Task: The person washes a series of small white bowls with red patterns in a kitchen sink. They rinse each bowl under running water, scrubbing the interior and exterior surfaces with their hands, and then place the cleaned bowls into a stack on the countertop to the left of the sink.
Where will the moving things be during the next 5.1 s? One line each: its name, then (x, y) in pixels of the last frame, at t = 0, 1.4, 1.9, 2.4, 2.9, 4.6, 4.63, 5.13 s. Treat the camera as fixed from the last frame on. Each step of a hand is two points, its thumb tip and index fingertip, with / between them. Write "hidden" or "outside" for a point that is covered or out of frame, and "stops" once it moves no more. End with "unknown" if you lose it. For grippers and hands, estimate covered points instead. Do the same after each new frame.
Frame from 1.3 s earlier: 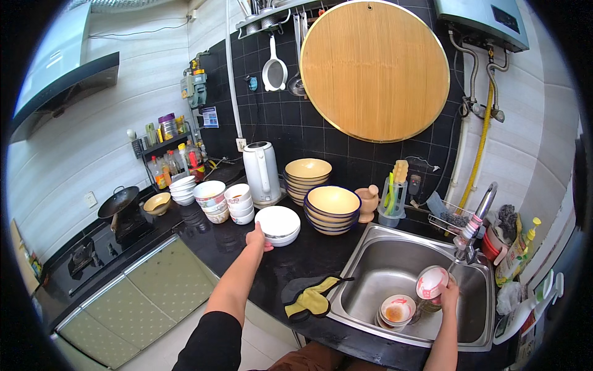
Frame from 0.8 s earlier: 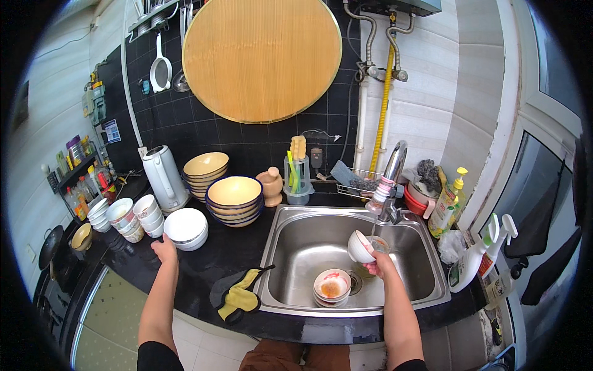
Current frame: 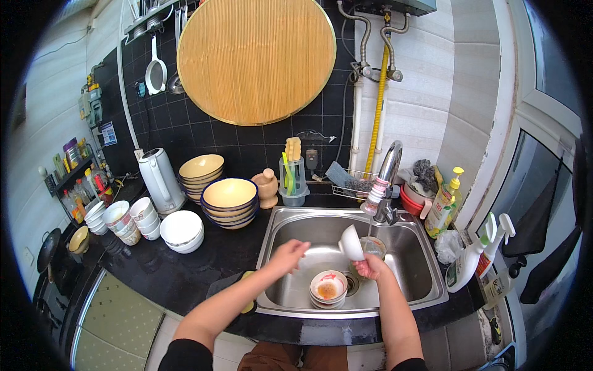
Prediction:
small white bowl with red pattern: (351, 243) (235, 247) stops
small white bowl with red pattern: (328, 286) (330, 274) (362, 245) (365, 250) (366, 239) (362, 241) (362, 241) (364, 248)
left hand: (308, 245)/(305, 249) (225, 256)/(228, 252) (225, 250)/(210, 244) (320, 264)/(323, 247) (362, 251)/(361, 247) (350, 244)/(360, 247) (350, 244)/(360, 247) (369, 260)/(353, 250)
right hand: (359, 253)/(353, 259) (342, 269)/(344, 265) (377, 250)/(382, 247) (381, 254)/(382, 253) (377, 238)/(379, 235) (381, 235)/(374, 237) stops

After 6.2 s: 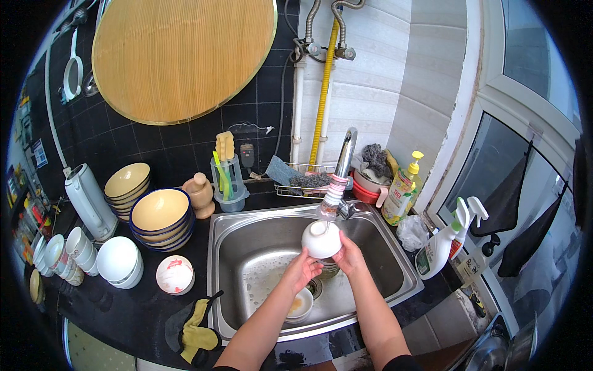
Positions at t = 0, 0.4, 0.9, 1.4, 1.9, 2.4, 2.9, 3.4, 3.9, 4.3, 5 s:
small white bowl with red pattern: (322, 239) (327, 236) (308, 238) (315, 246) (318, 250) (322, 259) (319, 255) (329, 241) (314, 246) (313, 258) (279, 256)
left hand: (305, 248)/(317, 251) (316, 252)/(322, 248) (298, 244)/(296, 244) (303, 250)/(302, 250) (304, 259)/(299, 245) (308, 250)/(321, 262) (313, 252)/(303, 239) (316, 251)/(313, 231) (307, 252)/(304, 243) (304, 259)/(300, 244) (264, 269)/(267, 242)
right hand: (342, 232)/(331, 230) (348, 230)/(338, 227) (313, 251)/(311, 248) (310, 268)/(305, 255) (326, 251)/(331, 238) (336, 242)/(331, 247) (324, 256)/(320, 258) (338, 237)/(333, 237) (322, 249)/(320, 253) (320, 244)/(322, 249) (301, 296)/(313, 292)

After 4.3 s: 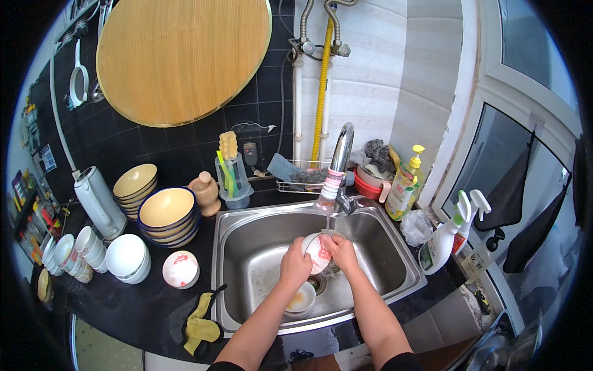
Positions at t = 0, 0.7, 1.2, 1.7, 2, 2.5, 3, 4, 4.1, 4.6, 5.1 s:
small white bowl with red pattern: (317, 252) (282, 250) (247, 257) (238, 259) (212, 253) (179, 260) (181, 264) stops
small white bowl with red pattern: (301, 297) (294, 295) (332, 247) (327, 245) (331, 236) (317, 243) (322, 244) (325, 240) (324, 241) (308, 237) (310, 240)
left hand: (307, 253)/(303, 239) (267, 262)/(269, 236) (236, 261)/(225, 242) (228, 265)/(221, 248) (195, 258)/(193, 247) (164, 267)/(162, 264) (166, 265)/(159, 266) (319, 253)/(320, 244) (321, 256)/(322, 245) (321, 257)/(315, 243) (314, 248)/(310, 237)
right hand: (323, 238)/(326, 244) (305, 291)/(317, 286) (320, 258)/(328, 248) (330, 238)/(335, 235) (340, 227)/(338, 227) (333, 229)/(327, 230) (338, 227)/(330, 227) (345, 227)/(336, 226) (344, 227)/(336, 226) (316, 245)/(317, 237) (333, 237)/(327, 239)

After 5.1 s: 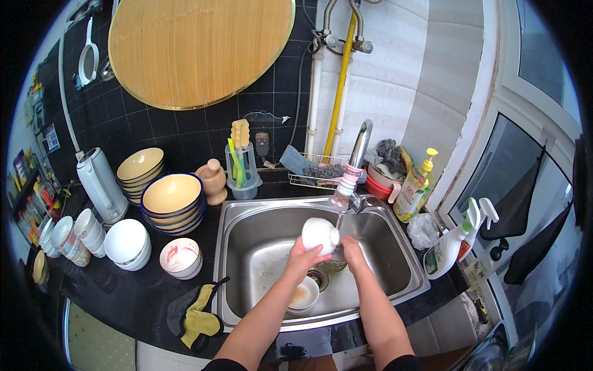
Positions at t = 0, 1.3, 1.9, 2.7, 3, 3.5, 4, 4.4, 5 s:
small white bowl with red pattern: (320, 237) (327, 237) (332, 241) (309, 239) (317, 240) (324, 242) (323, 241) (326, 239) (327, 243)
left hand: (321, 246)/(318, 234) (321, 245)/(319, 233) (331, 252)/(324, 229) (308, 245)/(306, 243) (312, 251)/(310, 243) (316, 253)/(313, 238) (332, 276)/(335, 248) (330, 260)/(318, 237) (315, 250)/(305, 236)
right hand: (340, 235)/(334, 236) (344, 227)/(338, 228) (349, 225)/(341, 231) (316, 262)/(314, 254) (318, 266)/(309, 252) (333, 243)/(338, 236) (341, 239)/(341, 228) (345, 240)/(347, 231) (330, 244)/(333, 240)

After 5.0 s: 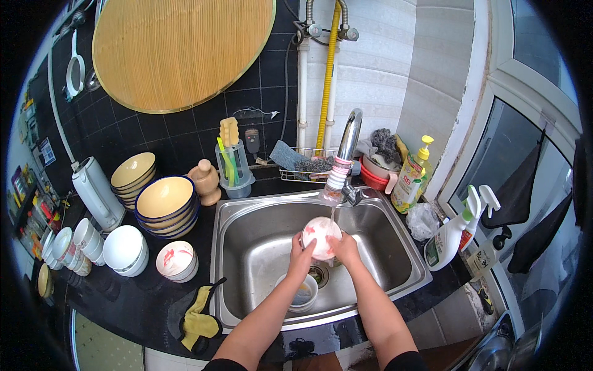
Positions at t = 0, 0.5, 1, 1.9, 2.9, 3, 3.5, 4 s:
small white bowl with red pattern: (322, 238) (321, 243) (328, 239) (310, 231) (296, 229) (285, 226) (218, 231) (172, 249)
small white bowl with red pattern: (332, 241) (332, 241) (332, 241) (332, 241) (328, 250) (332, 245) (326, 251) (325, 252)
left hand: (310, 246)/(299, 232) (317, 240)/(310, 242) (324, 252)/(315, 227) (304, 246)/(295, 227) (278, 242)/(277, 216) (265, 241)/(262, 217) (201, 240)/(198, 230) (160, 253)/(155, 250)
right hand: (325, 239)/(328, 235) (330, 245)/(329, 250) (331, 235)/(329, 239) (330, 228)/(325, 237) (326, 238)/(331, 237) (331, 229)/(333, 231) (335, 223)/(325, 224) (336, 224)/(327, 225)

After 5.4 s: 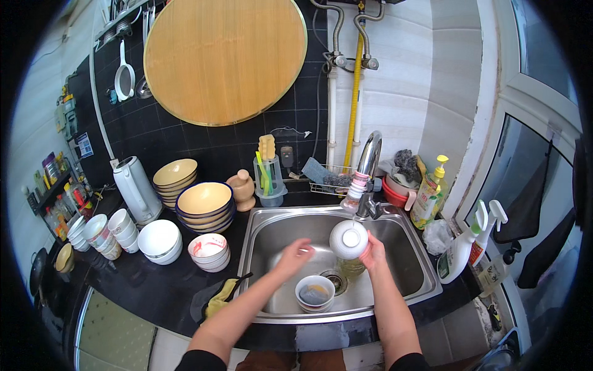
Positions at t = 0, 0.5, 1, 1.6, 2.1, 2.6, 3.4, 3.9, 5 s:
small white bowl with red pattern: (348, 239) (351, 242) (352, 248) (343, 244) (348, 240) (335, 246) (344, 249) (346, 255) (349, 261)
left hand: (313, 251)/(311, 242) (352, 258)/(350, 247) (353, 261)/(352, 249) (341, 246)/(345, 241) (338, 245)/(340, 247) (329, 247)/(329, 253) (335, 255)/(338, 250) (340, 251)/(333, 254) (341, 248)/(347, 263)
right hand: (370, 231)/(360, 229) (364, 229)/(356, 227) (357, 230)/(353, 227) (354, 234)/(355, 234) (360, 237)/(357, 231) (337, 265)/(332, 259) (353, 248)/(361, 236) (352, 258)/(354, 262) (359, 255)/(358, 259)

